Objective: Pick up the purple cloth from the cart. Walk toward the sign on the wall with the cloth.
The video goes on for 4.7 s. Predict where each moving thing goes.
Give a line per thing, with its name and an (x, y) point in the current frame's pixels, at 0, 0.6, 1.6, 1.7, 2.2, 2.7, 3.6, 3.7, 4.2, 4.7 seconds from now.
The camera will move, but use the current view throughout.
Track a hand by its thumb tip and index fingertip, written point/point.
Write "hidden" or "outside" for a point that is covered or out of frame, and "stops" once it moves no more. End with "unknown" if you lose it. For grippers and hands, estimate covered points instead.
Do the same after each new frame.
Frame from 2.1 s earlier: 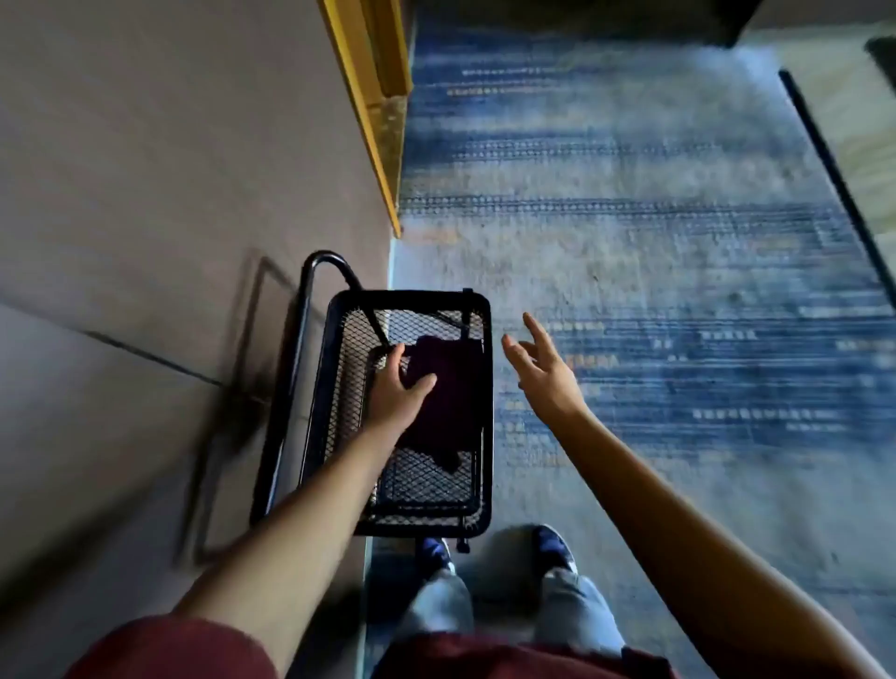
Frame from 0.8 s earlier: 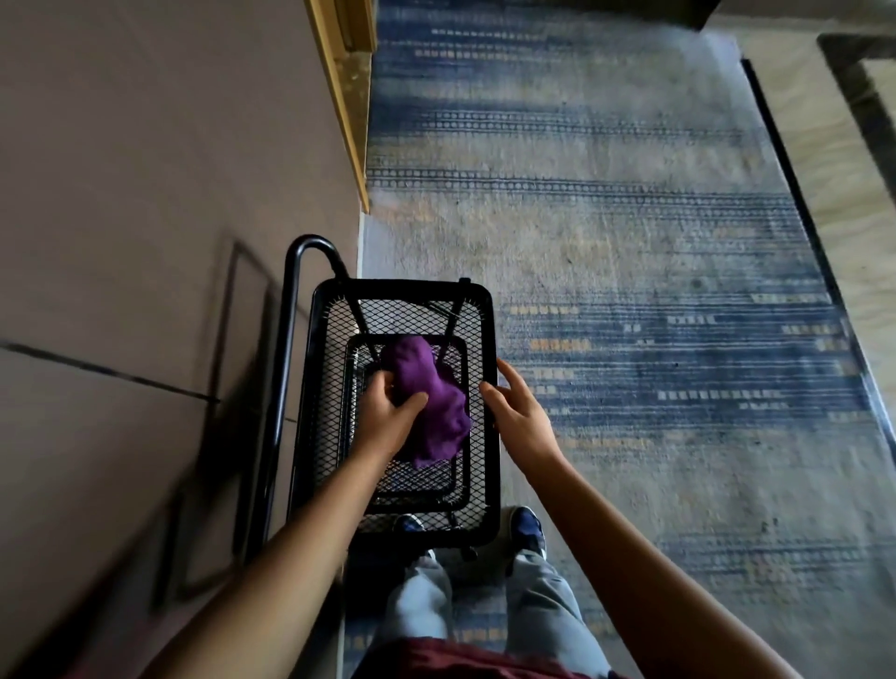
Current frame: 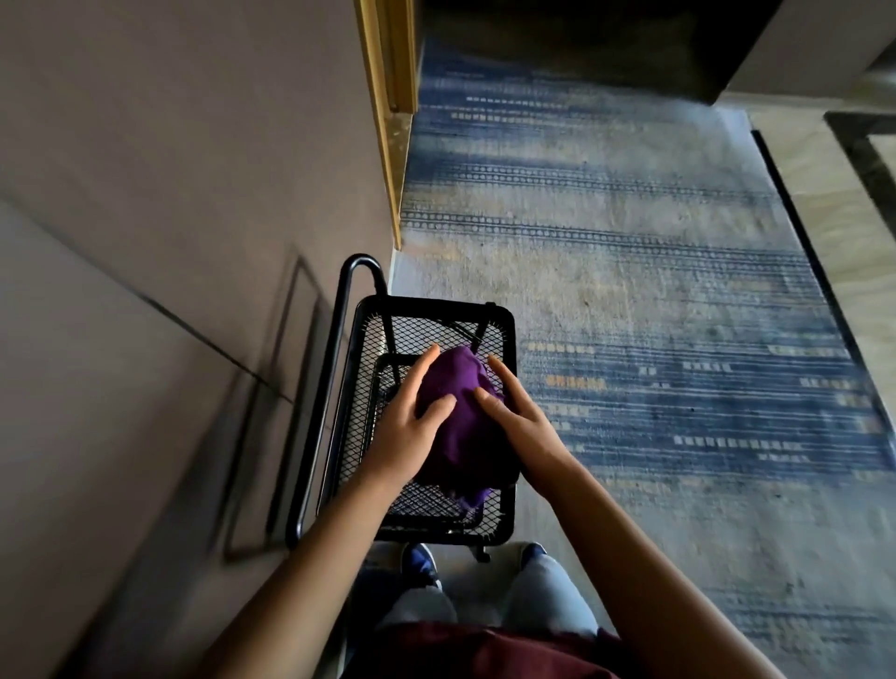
purple cloth: (466, 427) (486, 381) outside outside outside outside outside hidden hidden hidden
left hand: (451, 398)/(442, 346) (454, 369)/(439, 360) outside outside outside outside unknown
right hand: (473, 391)/(482, 357) (487, 345)/(473, 332) outside outside outside outside unknown

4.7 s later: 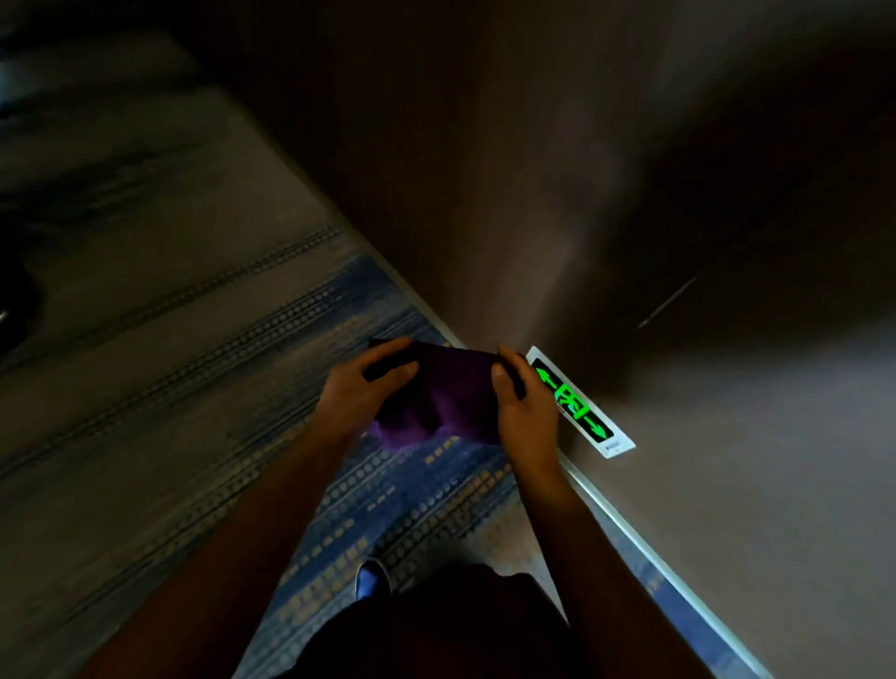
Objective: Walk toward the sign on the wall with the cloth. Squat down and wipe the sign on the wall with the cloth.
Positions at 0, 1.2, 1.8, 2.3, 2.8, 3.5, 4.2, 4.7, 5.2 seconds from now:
purple cloth: (441, 393) (519, 278) (443, 283) (419, 258) (433, 215) (452, 293) (479, 359) (487, 364) (475, 387)
left hand: (417, 362)/(410, 335) (526, 245)/(548, 235) (472, 249)/(489, 252) (461, 233)/(478, 220) (461, 218)/(484, 224) (485, 303)/(514, 313) (507, 367)/(530, 372) (520, 368)/(538, 373) (504, 402)/(520, 411)
right hand: (494, 369)/(496, 348) (557, 311)/(567, 300) (449, 330)/(457, 319) (411, 306)/(425, 318) (425, 244)/(440, 269) (465, 301)/(487, 314) (487, 366)/(499, 364) (498, 371)/(510, 370) (484, 399)/(495, 398)

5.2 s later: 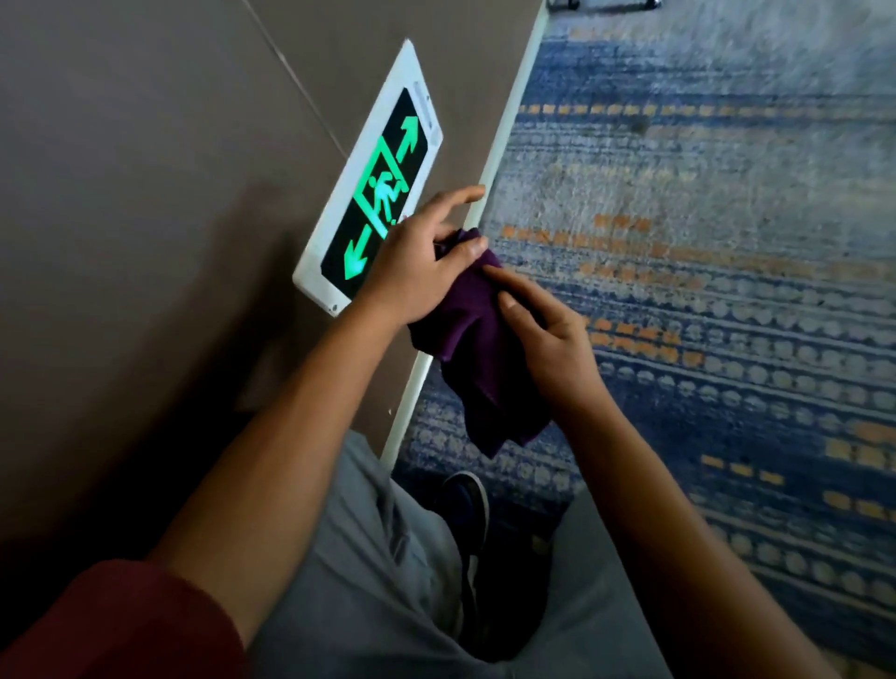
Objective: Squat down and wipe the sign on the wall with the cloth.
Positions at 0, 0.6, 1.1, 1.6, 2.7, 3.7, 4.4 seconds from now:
purple cloth: (484, 347) (482, 292) (483, 215) (447, 234) (439, 227) (457, 129) (464, 106)
left hand: (487, 243)/(487, 194) (478, 205)/(463, 159) (460, 192)/(425, 159) (445, 194)/(416, 166) (409, 116)/(403, 107) (391, 28)/outside (361, 39)/outside
right hand: (505, 300)/(488, 270) (499, 245)/(483, 220) (506, 198)/(504, 163) (465, 210)/(463, 172) (423, 182)/(435, 146) (449, 84)/(459, 61) (470, 62)/(476, 26)

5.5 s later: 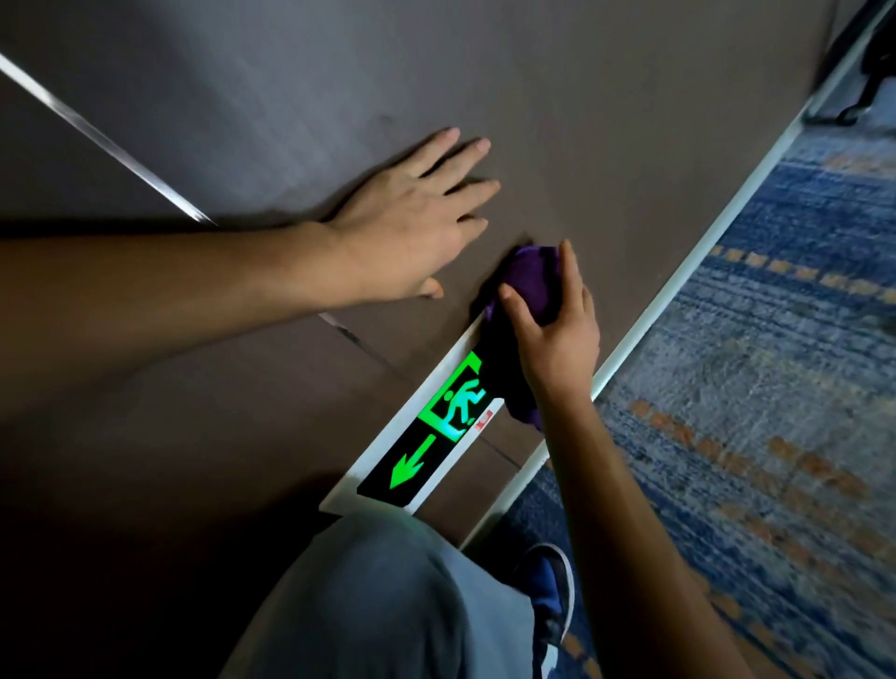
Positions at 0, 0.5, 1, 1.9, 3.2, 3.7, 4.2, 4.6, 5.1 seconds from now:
purple cloth: (522, 322) (537, 319) (483, 382) (554, 370) (519, 346) (506, 295) (551, 345) (542, 373) (517, 421)
left hand: (440, 284)/(481, 204) (449, 277)/(490, 196) (461, 283)/(506, 204) (467, 284)/(525, 206) (470, 280)/(538, 225) (469, 279)/(539, 220) (474, 278)/(538, 223) (474, 283)/(535, 226) (473, 288)/(528, 228)
right hand: (509, 288)/(564, 246) (542, 272)/(577, 227) (475, 342)/(493, 297) (579, 315)/(602, 297) (549, 298)/(565, 283) (492, 295)/(514, 253) (557, 309)/(571, 275) (553, 335)/(571, 309) (527, 392)/(540, 366)

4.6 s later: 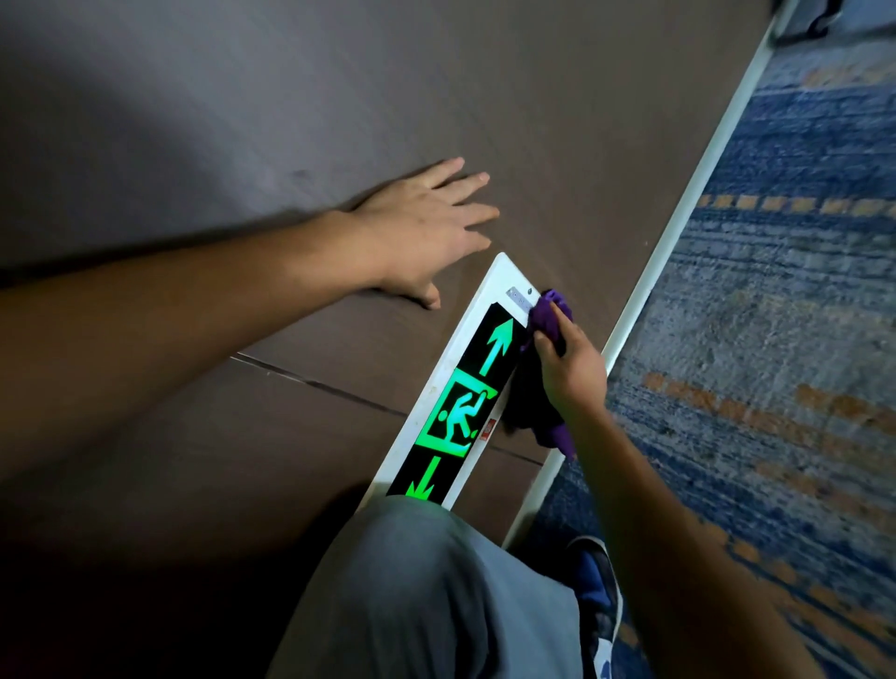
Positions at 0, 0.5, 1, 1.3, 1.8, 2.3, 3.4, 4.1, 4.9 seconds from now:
purple cloth: (538, 371) (522, 424) (539, 403) (542, 364) (490, 321) (456, 438) (452, 479) (408, 518) (414, 535)
left hand: (439, 303)/(489, 231) (438, 309)/(482, 236) (432, 316)/(471, 241) (428, 312)/(463, 232) (372, 337)/(391, 251) (332, 426)/(349, 338) (318, 473)/(315, 401) (330, 467)/(331, 402) (308, 488)/(304, 430)
right hand: (539, 331)/(553, 300) (527, 393)/(535, 363) (536, 366)/(546, 335) (541, 326)/(555, 291) (484, 304)/(495, 265) (452, 397)/(459, 355) (454, 433)/(468, 390) (412, 495)/(417, 448) (411, 496)/(430, 444)

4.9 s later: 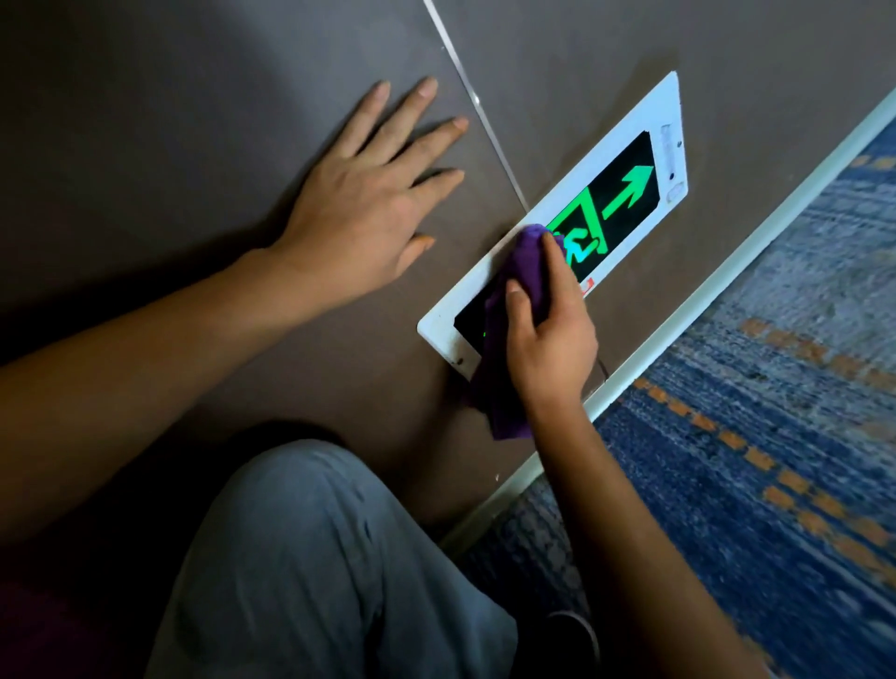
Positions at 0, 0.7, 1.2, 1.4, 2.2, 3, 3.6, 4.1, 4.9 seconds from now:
purple cloth: (505, 329) (444, 323) (472, 378) (444, 354) (476, 372) (487, 388) (487, 383) (566, 344) (531, 353)
left hand: (423, 229)/(445, 153) (422, 240)/(443, 166) (425, 248)/(447, 181) (426, 247)/(445, 180) (432, 252)/(447, 191) (433, 269)/(456, 190) (468, 262)/(481, 184) (488, 260)/(515, 180) (489, 256)/(517, 205)
right hand: (518, 283)/(554, 232) (431, 345)/(438, 291) (461, 394)/(473, 349) (426, 376)/(435, 327) (467, 381)/(473, 353) (479, 399)/(485, 370) (473, 392)/(489, 359) (594, 305)/(605, 283) (541, 332)/(556, 304)

